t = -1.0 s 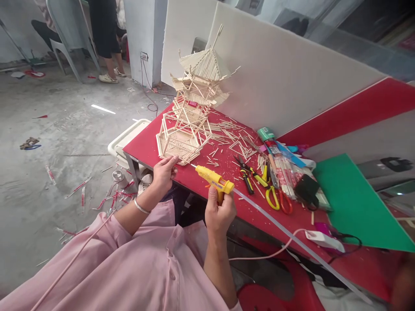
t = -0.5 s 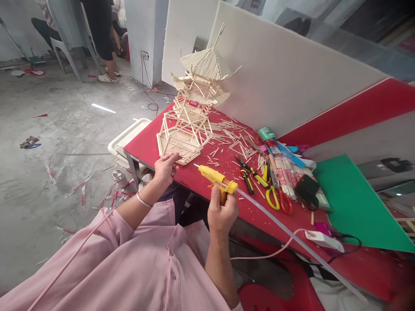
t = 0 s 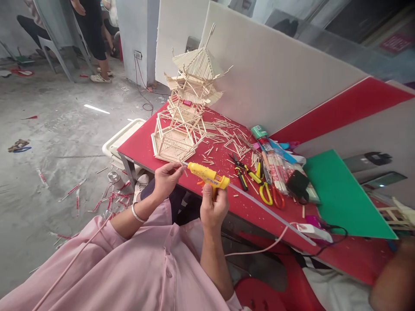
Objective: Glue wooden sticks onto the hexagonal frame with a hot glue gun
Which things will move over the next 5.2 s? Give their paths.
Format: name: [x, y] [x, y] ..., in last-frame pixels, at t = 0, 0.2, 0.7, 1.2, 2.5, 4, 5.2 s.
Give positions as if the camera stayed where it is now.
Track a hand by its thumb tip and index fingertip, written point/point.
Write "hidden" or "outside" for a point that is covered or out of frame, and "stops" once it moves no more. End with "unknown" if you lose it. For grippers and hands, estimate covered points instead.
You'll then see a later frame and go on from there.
yellow hot glue gun: [210, 177] [210, 177] [213, 178] [214, 178] [222, 179] [218, 178] [223, 166]
short wooden stick: [182, 166] [185, 171] [187, 171] [188, 175] [189, 178] [187, 180] [169, 158]
left hand: [187, 167]/[184, 170] [188, 170]/[187, 171] [190, 174]/[188, 177] [193, 175]/[190, 179] [195, 178]/[191, 180] [193, 178]/[191, 179] [174, 151]/[170, 156]
right hand: [208, 184]/[208, 182] [207, 183]/[207, 182] [209, 184]/[209, 186] [211, 183]/[209, 185] [220, 185]/[215, 189] [215, 185]/[213, 189] [223, 169]/[220, 175]

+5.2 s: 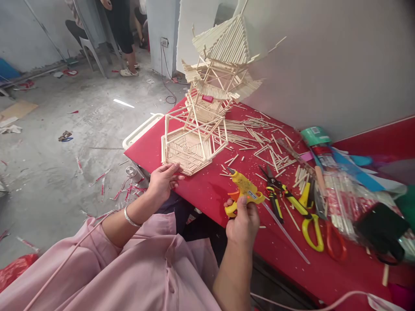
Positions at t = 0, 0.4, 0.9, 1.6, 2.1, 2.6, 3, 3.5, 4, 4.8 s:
yellow hot glue gun: [245, 188] [241, 185] [240, 187] [235, 188] [228, 192] [231, 191] [226, 195] [222, 193] stops
right hand: [244, 195]/[240, 197] [243, 193]/[237, 193] [241, 195]/[235, 196] [236, 197]/[231, 201] [224, 202]/[224, 199] [229, 200]/[226, 202] [230, 200]/[226, 204] [231, 199]/[229, 202] [314, 219]/[319, 214] [309, 221]/[326, 219]

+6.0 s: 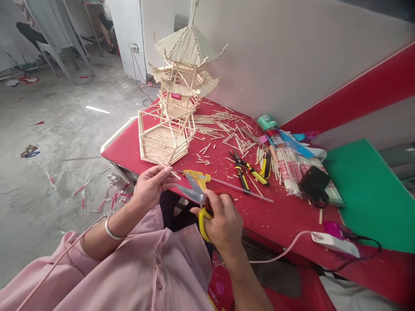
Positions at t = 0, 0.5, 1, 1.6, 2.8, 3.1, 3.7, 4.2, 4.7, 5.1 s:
short wooden stick: [170, 170] [159, 179] [154, 179] [154, 181] [99, 199] [105, 192] [163, 163] [157, 160] stops
scissors with yellow and red handles: [204, 204] [190, 212] [186, 213] [188, 216] [133, 220] [152, 221] [276, 213] [272, 208] stops
left hand: [173, 168]/[170, 171] [167, 180]/[166, 182] [162, 183]/[163, 183] [165, 187]/[165, 188] [107, 201]/[108, 202] [109, 192]/[108, 195] [164, 159]/[161, 164] [162, 151]/[160, 157] stops
right hand: [203, 204]/[208, 190] [190, 209]/[193, 193] [185, 210]/[191, 195] [185, 214]/[192, 198] [135, 220]/[137, 212] [150, 219]/[157, 205] [268, 210]/[286, 215] [209, 175]/[213, 170] [174, 162]/[175, 154] [171, 160]/[172, 156]

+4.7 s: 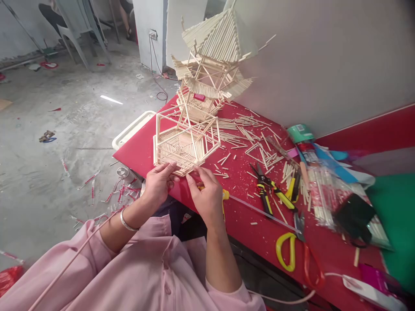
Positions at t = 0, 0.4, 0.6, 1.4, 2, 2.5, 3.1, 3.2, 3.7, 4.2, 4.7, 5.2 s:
short wooden stick: [172, 170] [171, 170] [172, 171] [174, 173] [179, 182] [187, 181] [205, 192] [206, 192] [212, 193] [219, 191] [221, 193] [215, 199]
yellow and black utility knife: [292, 187] [292, 187] [292, 187] [292, 187] [292, 187] [292, 187] [292, 187] [292, 187] [318, 183] [251, 209] [243, 207] [321, 195]
left hand: [179, 162]/[176, 166] [179, 162]/[176, 167] [179, 162]/[176, 168] [178, 166]/[174, 172] [181, 175]/[178, 182] [189, 178]/[183, 180] [214, 189]/[210, 190] [199, 181]/[212, 192] [209, 199]/[203, 191] [221, 193]/[215, 198] [226, 197]/[218, 200] [216, 206]/[209, 212]
right hand: [190, 175]/[192, 165] [187, 173]/[188, 167] [188, 172]/[188, 167] [192, 175]/[188, 171] [187, 183]/[183, 186] [271, 208]/[267, 206] [301, 212]/[298, 209] [302, 196]/[299, 195] [313, 182]/[312, 185] [241, 217]/[247, 195] [235, 212]/[239, 192] [320, 197]/[321, 189]

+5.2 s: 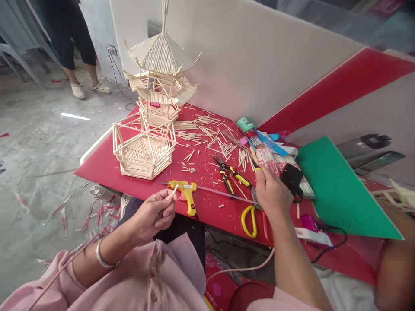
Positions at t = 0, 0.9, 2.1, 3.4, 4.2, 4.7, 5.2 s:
short wooden stick: [174, 191] [144, 179] [130, 172] [129, 172] [129, 171] [131, 172] [155, 189]
yellow and black utility knife: [257, 170] [261, 187] stops
left hand: [175, 197]/[171, 205] [144, 178]/[145, 182] [135, 165]/[134, 176] [134, 165]/[134, 176] [134, 165]/[135, 172] [134, 166]/[136, 170] [151, 185]/[155, 191]

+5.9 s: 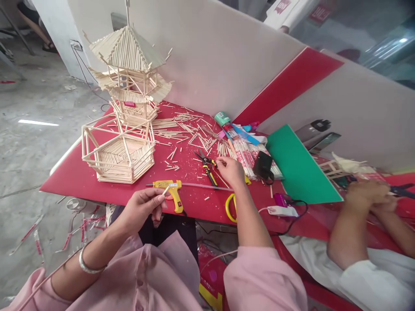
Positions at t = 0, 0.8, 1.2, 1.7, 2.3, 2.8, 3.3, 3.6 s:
short wooden stick: [165, 192] [162, 185] [155, 191] [154, 193] [155, 206] [149, 194] [148, 198] [148, 202]
yellow and black utility knife: [246, 179] [207, 179] [177, 196] [177, 199] [182, 205] [184, 199] [176, 203] [177, 204]
left hand: [167, 194]/[168, 198] [166, 184]/[168, 189] [160, 189]/[161, 197] [160, 191]/[159, 202] [157, 205]/[157, 219] [152, 192]/[155, 199] [152, 194]/[154, 202] [152, 202]/[150, 216]
right hand: [217, 162]/[216, 161] [208, 181]/[207, 167] [177, 203]/[177, 186] [177, 206]/[176, 189] [187, 204]/[189, 187] [183, 204]/[180, 185] [176, 209]/[174, 190] [180, 205]/[181, 186]

